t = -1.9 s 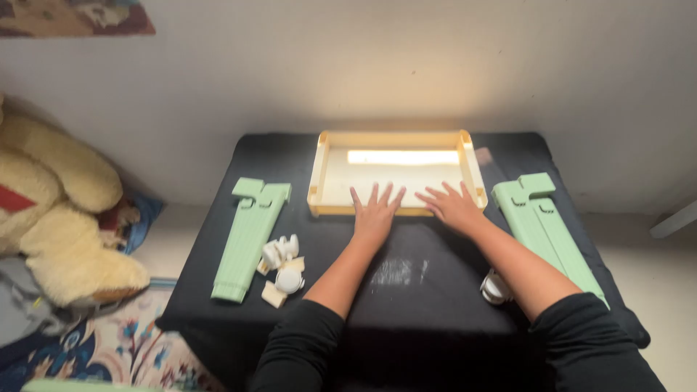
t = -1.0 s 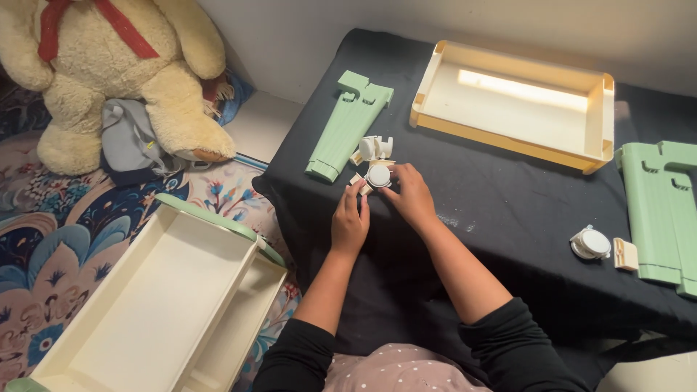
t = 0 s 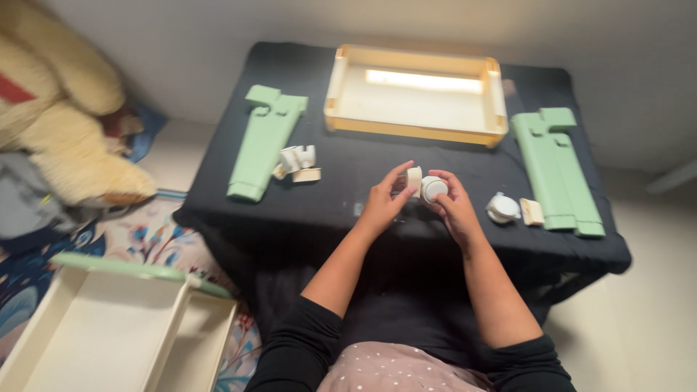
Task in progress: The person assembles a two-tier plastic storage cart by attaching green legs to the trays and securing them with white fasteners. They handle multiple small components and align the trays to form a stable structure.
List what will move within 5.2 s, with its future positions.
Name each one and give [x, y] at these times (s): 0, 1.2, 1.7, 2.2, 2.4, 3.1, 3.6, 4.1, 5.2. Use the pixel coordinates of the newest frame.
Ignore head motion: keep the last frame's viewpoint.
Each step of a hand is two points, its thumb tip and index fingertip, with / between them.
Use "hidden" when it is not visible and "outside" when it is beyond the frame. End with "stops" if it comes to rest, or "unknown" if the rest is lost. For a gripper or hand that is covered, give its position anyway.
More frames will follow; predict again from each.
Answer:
white caster wheel: [433, 189] [444, 195] [446, 196] [429, 204] [431, 206] [434, 201] [434, 195] [431, 196] [459, 204]
cream wheel socket: [414, 181] [423, 184] [425, 186] [410, 188] [412, 188] [419, 191] [423, 183] [421, 187] [409, 209]
left hand: [414, 189]/[411, 163] [422, 189]/[425, 174] [424, 188]/[427, 174] [421, 174]/[412, 190] [420, 175]/[415, 191] [415, 162]/[418, 191] [419, 152]/[419, 177] [418, 154]/[419, 178] [394, 177]/[413, 203]
right hand: [433, 193]/[431, 173] [426, 194]/[429, 190] [430, 193]/[433, 188] [414, 208]/[419, 199] [415, 208]/[423, 202] [415, 209]/[424, 201] [418, 198]/[427, 194] [420, 198]/[429, 197] [462, 208]/[462, 191]

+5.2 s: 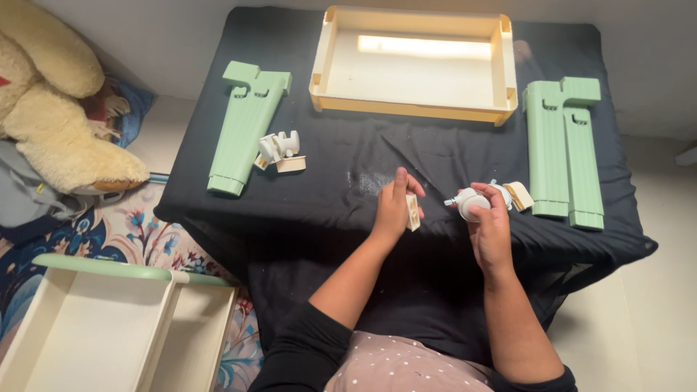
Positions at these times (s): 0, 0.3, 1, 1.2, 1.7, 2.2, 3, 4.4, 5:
white caster wheel: [470, 205] [482, 211] [531, 202] stops
cream wheel socket: [413, 211] [427, 214] hidden hidden hidden hidden [576, 212] [560, 226] [560, 226]
white caster wheel: [288, 144] [288, 144] [288, 144] [288, 144] [288, 144] [288, 144] [288, 144] [322, 156] [380, 168]
cream wheel socket: [291, 164] [291, 164] [291, 164] [291, 164] [291, 164] [291, 164] [291, 164] [304, 171] [356, 169]
black tablecloth: [403, 152] [403, 152] [403, 152] [403, 152] [412, 154] [419, 157] stops
left hand: [397, 170]/[418, 197] [410, 171]/[433, 187] [469, 178]/[470, 173] [510, 239]/[506, 229] [508, 234]/[504, 230] [514, 236]/[508, 233] [493, 211]/[486, 191] [307, 179]/[288, 155] [368, 188]/[355, 154]
right hand: [474, 204]/[473, 183] [487, 217]/[498, 197] [538, 172]/[540, 162] [622, 244]/[633, 218] [650, 249]/[670, 237] [672, 263]/[672, 253] [568, 219]/[581, 204] [318, 182]/[321, 177] [381, 181]/[388, 153]

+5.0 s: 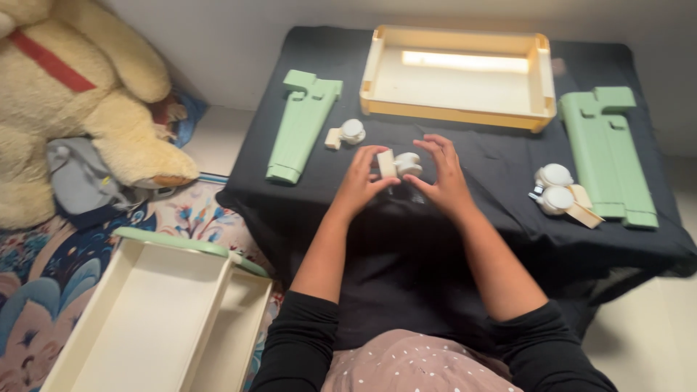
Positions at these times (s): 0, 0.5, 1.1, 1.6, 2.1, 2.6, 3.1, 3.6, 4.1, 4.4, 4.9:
white caster wheel: [408, 164] [445, 185] [448, 211] [459, 230] [464, 237] [464, 244] [472, 246] [437, 262] [435, 262] [431, 263] [429, 235]
cream wheel socket: [387, 164] [427, 177] [427, 200] [436, 212] [442, 220] [442, 228] [453, 219] [445, 235] [432, 228] [427, 231] [427, 214]
left hand: [397, 182]/[386, 151] [427, 177]/[430, 159] [421, 182]/[429, 192] [434, 188]/[448, 194] [442, 194]/[454, 205] [447, 199]/[459, 212] [456, 216]/[453, 207] [451, 226]/[438, 227] [451, 225]/[422, 233] [444, 221]/[426, 236] [426, 196]/[415, 218]
right hand: [410, 174]/[418, 148] [436, 185]/[439, 175] [433, 213]/[435, 197] [444, 240]/[449, 212] [445, 238]/[450, 210] [444, 246]/[450, 214] [449, 246]/[451, 234] [429, 247]/[424, 259] [427, 253]/[421, 251] [422, 252]/[417, 248] [415, 232]/[427, 230]

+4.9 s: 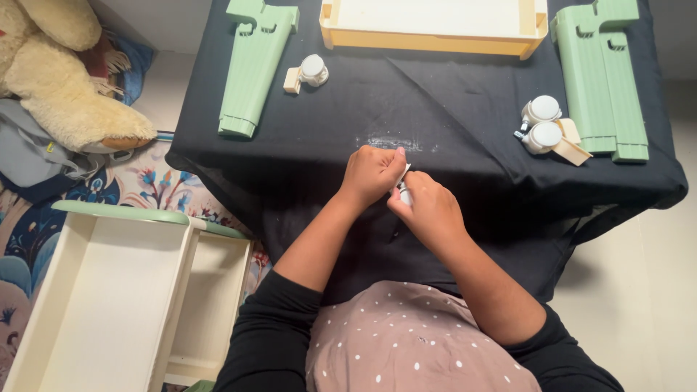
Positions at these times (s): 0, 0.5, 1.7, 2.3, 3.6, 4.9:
white caster wheel: [406, 195] [414, 174] [405, 140] [408, 141] [426, 174] [412, 139]
cream wheel socket: [404, 172] [405, 147] [402, 119] [404, 119] [419, 144] [404, 120]
left hand: [403, 152]/[393, 177] [429, 130]/[406, 141] [401, 81]/[402, 113] [401, 81]/[402, 113] [417, 108]/[411, 139] [403, 91]/[402, 111]
right hand: [392, 193]/[405, 189] [407, 170]/[412, 147] [393, 141]/[405, 129] [393, 139]/[407, 132] [412, 167]/[423, 153] [399, 136]/[408, 131]

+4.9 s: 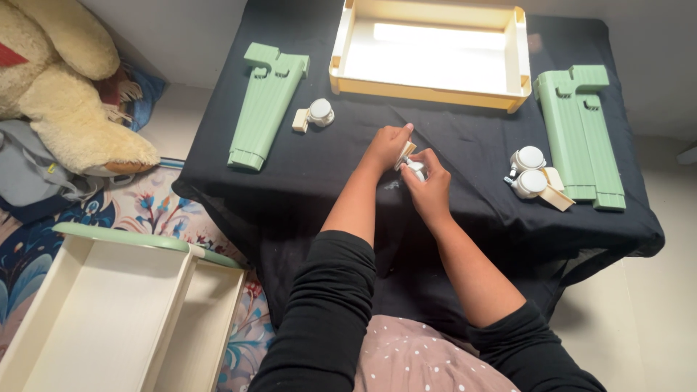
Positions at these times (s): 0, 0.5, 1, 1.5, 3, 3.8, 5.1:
white caster wheel: [415, 169] [432, 177] [492, 180] [505, 145] [510, 140] stops
cream wheel socket: [406, 151] [394, 145] [438, 176] [460, 177] [508, 179] stops
white caster wheel: [320, 112] [320, 112] [320, 112] [320, 112] [320, 112] [322, 127] [436, 177]
cream wheel socket: [301, 120] [301, 120] [301, 120] [301, 120] [301, 120] hidden [422, 163]
left hand: [407, 124]/[405, 143] [383, 115]/[395, 135] [439, 170]/[442, 157] [462, 177]/[460, 164] [397, 146]/[397, 134] [316, 138]/[310, 117] [428, 148]/[414, 169]
right hand: [404, 165]/[412, 161] [429, 177]/[432, 158] [494, 182]/[497, 166] [505, 142]/[521, 142] [459, 190]/[460, 175] [322, 143]/[319, 119] [421, 181]/[436, 165]

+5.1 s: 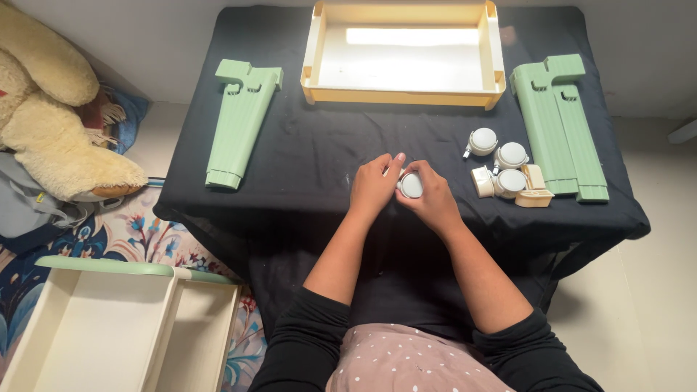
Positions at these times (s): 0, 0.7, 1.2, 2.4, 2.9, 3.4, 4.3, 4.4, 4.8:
white caster wheel: [411, 185] [412, 189] [411, 193] [408, 201] [411, 204] [414, 207] [415, 218] stops
cream wheel socket: [394, 172] [399, 179] [396, 184] [395, 189] [397, 192] [399, 196] [403, 201] [404, 200] [409, 198]
left hand: [400, 155]/[389, 177] [404, 157]/[391, 177] [402, 158]/[399, 177] [408, 163]/[399, 183] [409, 168]/[399, 187] [412, 169]/[404, 188] [416, 175]/[406, 193] stops
right hand: [396, 190]/[410, 172] [398, 193]/[411, 178] [398, 197]/[411, 182] [401, 202]/[415, 186] [402, 207]/[417, 190] [403, 207]/[417, 193] [405, 212]/[417, 200] [405, 214]/[418, 202] [407, 218]/[418, 202]

